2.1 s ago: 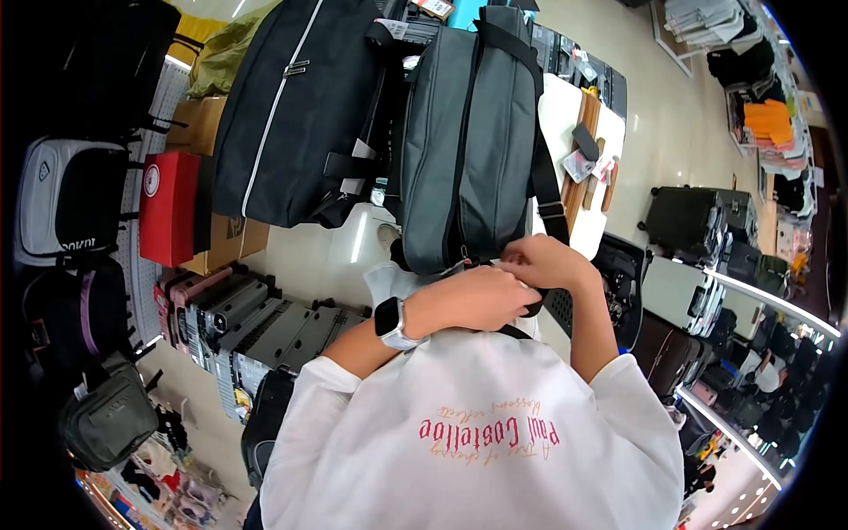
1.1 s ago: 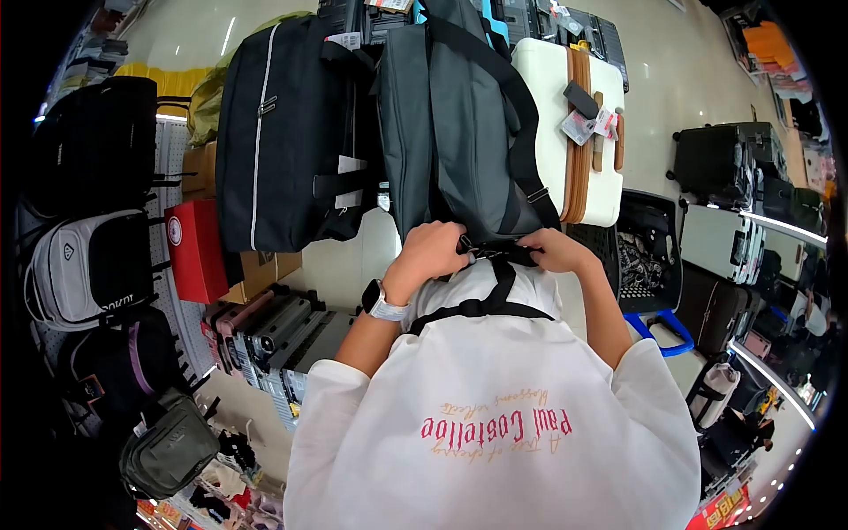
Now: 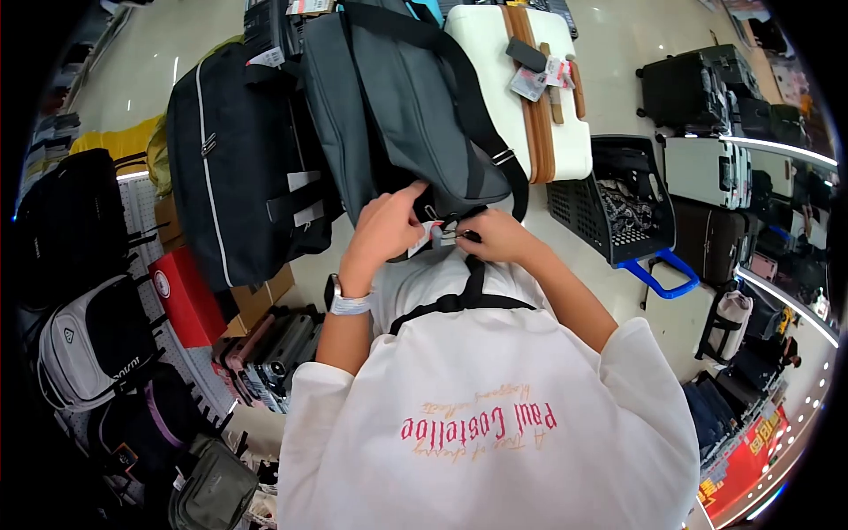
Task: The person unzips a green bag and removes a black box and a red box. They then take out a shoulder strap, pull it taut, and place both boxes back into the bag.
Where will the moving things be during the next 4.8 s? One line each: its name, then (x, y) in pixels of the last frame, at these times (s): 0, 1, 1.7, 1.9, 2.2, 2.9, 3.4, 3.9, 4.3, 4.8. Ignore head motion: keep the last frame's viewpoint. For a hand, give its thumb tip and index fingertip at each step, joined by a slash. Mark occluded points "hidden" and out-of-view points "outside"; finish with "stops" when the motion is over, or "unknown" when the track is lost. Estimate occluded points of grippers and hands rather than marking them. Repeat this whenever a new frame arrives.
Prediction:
dark green duffel bag: (404, 117) (396, 106) (406, 111) (399, 104) (391, 111) (360, 107) stops
red shoe box: (188, 297) (188, 297) (188, 297) (188, 297) (188, 297) (188, 297) (188, 297) (188, 297) (191, 300) (211, 300)
left hand: (417, 227)/(426, 187) (390, 185)/(389, 166) (366, 192)/(355, 162) (386, 193)/(373, 172) (371, 249)/(364, 258) (285, 350)/(312, 359) (243, 341)/(260, 341) (219, 357)/(225, 346) (209, 347)/(217, 328) (209, 355)/(213, 338)
right hand: (461, 244)/(464, 239) (405, 164)/(394, 152) (475, 135)/(471, 123) (455, 146)/(452, 132) (397, 203)/(397, 200) (300, 361)/(310, 349) (252, 351)/(252, 345) (186, 297)/(187, 289) (164, 262)/(172, 251) (217, 245)/(224, 248)

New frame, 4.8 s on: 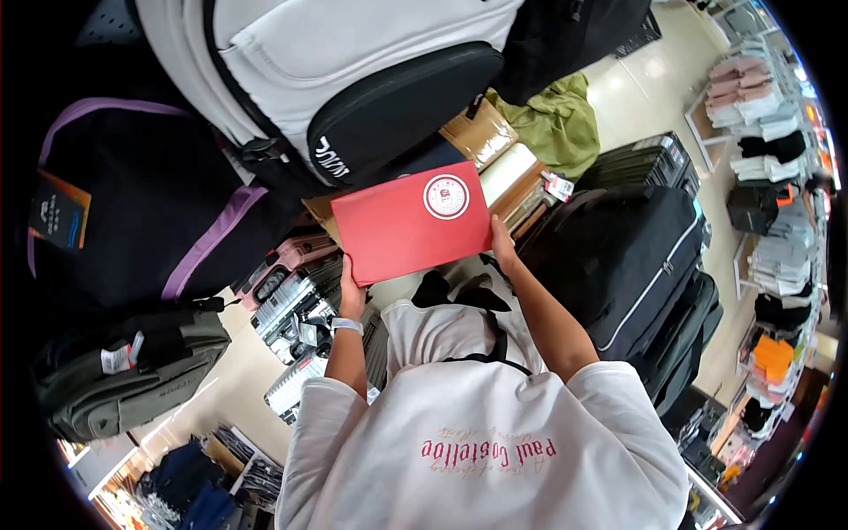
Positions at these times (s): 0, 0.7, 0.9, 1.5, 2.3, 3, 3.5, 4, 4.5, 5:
dark green duffel bag: (682, 331) (682, 331) (682, 331) (682, 331) (682, 331) (676, 335) (670, 348) (675, 354) stops
red shoe box: (413, 223) (449, 265) (491, 310) (567, 369) (711, 393) (713, 398) (711, 395) (693, 369) (683, 361) (668, 352)
left hand: (343, 256)/(361, 246) (346, 289)/(363, 275) (373, 311)/(391, 294) (415, 385)/(421, 339) (664, 395)/(654, 357) (665, 369)/(662, 362) (669, 363)/(661, 364) stops
right hand: (496, 215)/(482, 217) (535, 313)/(537, 298) (561, 367)/(576, 334) (619, 437)/(640, 382) (715, 395)/(708, 374) (717, 389)/(710, 376) (711, 370)/(719, 359) (672, 338)/(690, 338) (678, 340)/(679, 333) (667, 335)/(660, 335)

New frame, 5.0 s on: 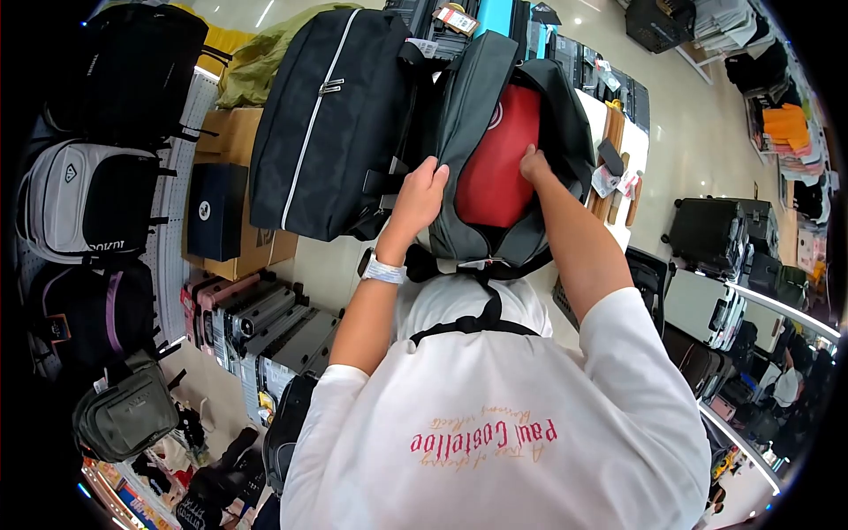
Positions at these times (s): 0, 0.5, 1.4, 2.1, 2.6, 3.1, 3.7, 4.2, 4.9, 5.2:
dark green duffel bag: (507, 156) (506, 155) (493, 150) (487, 153) (489, 150) (491, 150) (492, 152) (489, 151) (511, 134) (511, 134)
black shoulder strap: (580, 162) (604, 151) (665, 110) (541, 98) (581, 29) (528, 44) (552, 200) hidden hidden hidden
left hand: (447, 168)/(433, 179) (452, 160)/(435, 174) (436, 156)/(423, 169) (442, 159)/(426, 173) (435, 159)/(420, 172) (440, 160)/(424, 173) (433, 161)/(422, 170) (423, 157)/(408, 171) (308, 272)/(313, 290) (258, 292)/(273, 306)
right hand: (535, 143)/(538, 151) (572, 178)/(593, 147) (667, 105)/(659, 120) (531, 109)/(552, 86) (579, 28)/(586, 27) (516, 53)/(513, 27) (552, 23)/(561, 22) (529, 169)/(544, 172) (311, 298)/(314, 299) (255, 288)/(260, 286)

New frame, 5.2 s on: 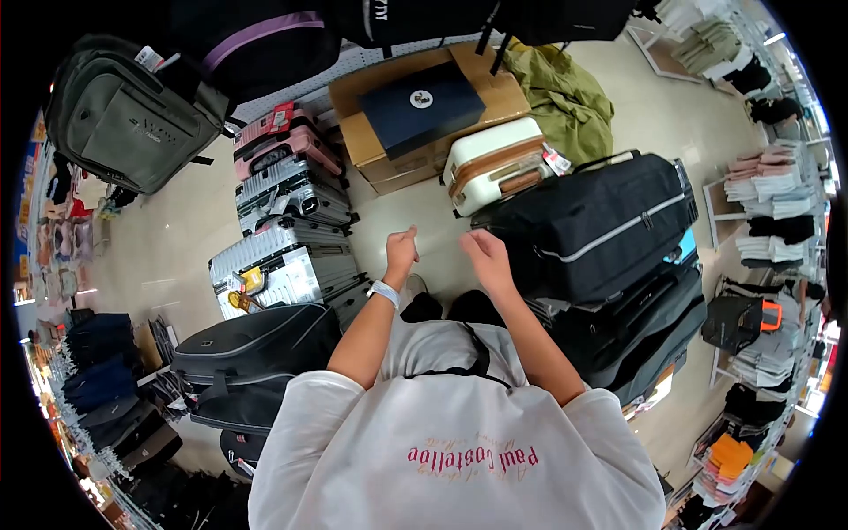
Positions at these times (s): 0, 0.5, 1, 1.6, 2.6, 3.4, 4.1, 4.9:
dark green duffel bag: (643, 331) (643, 331) (643, 331) (643, 331) (643, 331) (643, 331) (643, 331) (623, 321)
navy-black shoe box: (421, 106) (421, 106) (422, 117) (397, 125) (555, 263) (647, 372) (675, 414) (696, 364)
left hand: (416, 225)/(415, 251) (377, 155)/(384, 165) (367, 139)/(370, 150) (349, 158)/(355, 168) (359, 262)/(400, 239) (619, 386)/(614, 363) (633, 404)/(635, 379) (616, 407)/(626, 392)
right hand: (464, 242)/(463, 244) (467, 102)/(485, 104) (486, 110)/(482, 124) (460, 107)/(458, 122) (642, 351)/(631, 311) (676, 436)/(668, 413) (689, 449)/(688, 432) (722, 373)/(727, 376)

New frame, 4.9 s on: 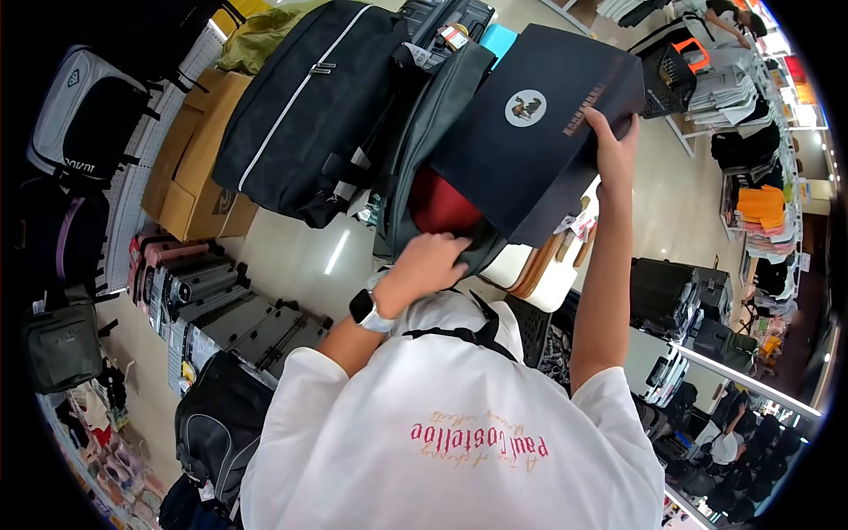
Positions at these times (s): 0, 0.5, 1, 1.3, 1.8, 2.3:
dark green duffel bag: (437, 166) (443, 190) (440, 181) (435, 178) (430, 175) (428, 185)
navy-black shoe box: (537, 132) (510, 138) (479, 167) (477, 166) (471, 161) (463, 158)
left hand: (464, 267)/(469, 239) (402, 170)/(395, 168) (400, 165)/(394, 169) (400, 168)/(391, 166) (390, 170)/(382, 155) (436, 271)/(426, 259)
right hand: (591, 110)/(627, 113) (532, 106)/(608, 108) (495, 129)/(557, 126) (504, 124)/(558, 130) (508, 124)/(549, 130) (492, 108)/(542, 124)

